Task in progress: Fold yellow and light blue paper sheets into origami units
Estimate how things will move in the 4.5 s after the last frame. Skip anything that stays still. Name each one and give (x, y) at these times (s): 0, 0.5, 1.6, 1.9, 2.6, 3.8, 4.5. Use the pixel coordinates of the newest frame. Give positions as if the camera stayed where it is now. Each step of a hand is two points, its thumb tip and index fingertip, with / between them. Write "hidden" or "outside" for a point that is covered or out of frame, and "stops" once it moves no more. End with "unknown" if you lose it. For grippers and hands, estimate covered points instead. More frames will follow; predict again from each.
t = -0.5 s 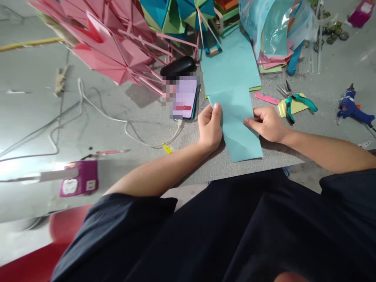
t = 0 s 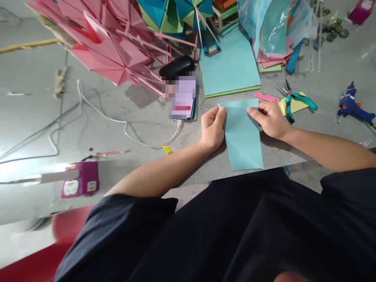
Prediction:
light blue paper sheet: (241, 134) (241, 146) (246, 158) (249, 158) (270, 121) (237, 120) (239, 126)
left hand: (228, 106)/(225, 122) (241, 114)/(229, 129) (248, 125)/(243, 131) (247, 128)/(244, 133) (244, 143)/(238, 147) (228, 104)/(219, 128) (223, 108)/(227, 117)
right hand: (241, 109)/(258, 119) (243, 117)/(248, 120) (244, 121)/(246, 125) (245, 118)/(248, 122) (270, 71)/(279, 82) (238, 119)/(244, 117) (249, 111)/(242, 114)

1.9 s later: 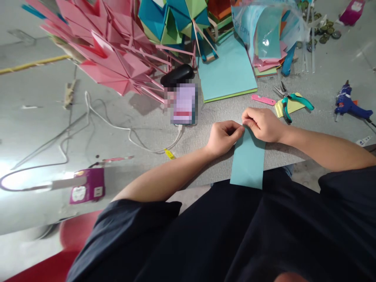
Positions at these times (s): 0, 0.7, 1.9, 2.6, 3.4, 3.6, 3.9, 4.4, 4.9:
light blue paper sheet: (248, 159) (267, 123) (235, 122) (237, 128) (240, 122) (241, 122) (241, 123) (236, 123) (240, 127)
left hand: (245, 129)/(242, 135) (243, 144)/(238, 148) (225, 108)/(218, 131) (221, 112)/(225, 120) (232, 119)/(224, 120) (228, 115)/(227, 115) (231, 119)/(235, 116) (236, 129)/(232, 107) (239, 130)/(230, 130)
right hand: (243, 121)/(246, 124) (265, 74)/(274, 84) (235, 122)/(241, 119) (246, 113)/(240, 117) (243, 120)/(247, 119) (248, 117)/(247, 116) (253, 121)/(248, 120) (240, 141)/(238, 129) (239, 138)/(240, 135)

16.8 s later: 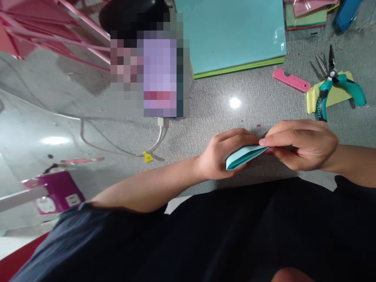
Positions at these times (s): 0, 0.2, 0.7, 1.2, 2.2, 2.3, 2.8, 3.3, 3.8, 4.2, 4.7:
light blue paper sheet: (246, 156) (246, 155) (259, 149) (257, 142) (254, 138) (253, 139) (250, 147) (255, 152) (256, 155) (257, 158) (250, 157)
left hand: (255, 162)/(262, 147) (254, 158)/(262, 146) (252, 160)/(261, 150) (244, 153)/(253, 141) (231, 138)/(246, 124) (231, 137)/(246, 123) (239, 153)/(262, 131) (244, 164)/(265, 141) (244, 164)/(268, 146) (243, 163)/(264, 150) (235, 152)/(259, 142)
right hand: (265, 145)/(259, 153) (265, 146)/(260, 152) (267, 149)/(267, 155) (275, 147)/(275, 152) (276, 145)/(269, 143) (274, 145)/(268, 141) (268, 150)/(260, 150) (265, 153)/(268, 158) (266, 155)/(272, 166) (262, 159)/(269, 164) (260, 170)/(258, 163)

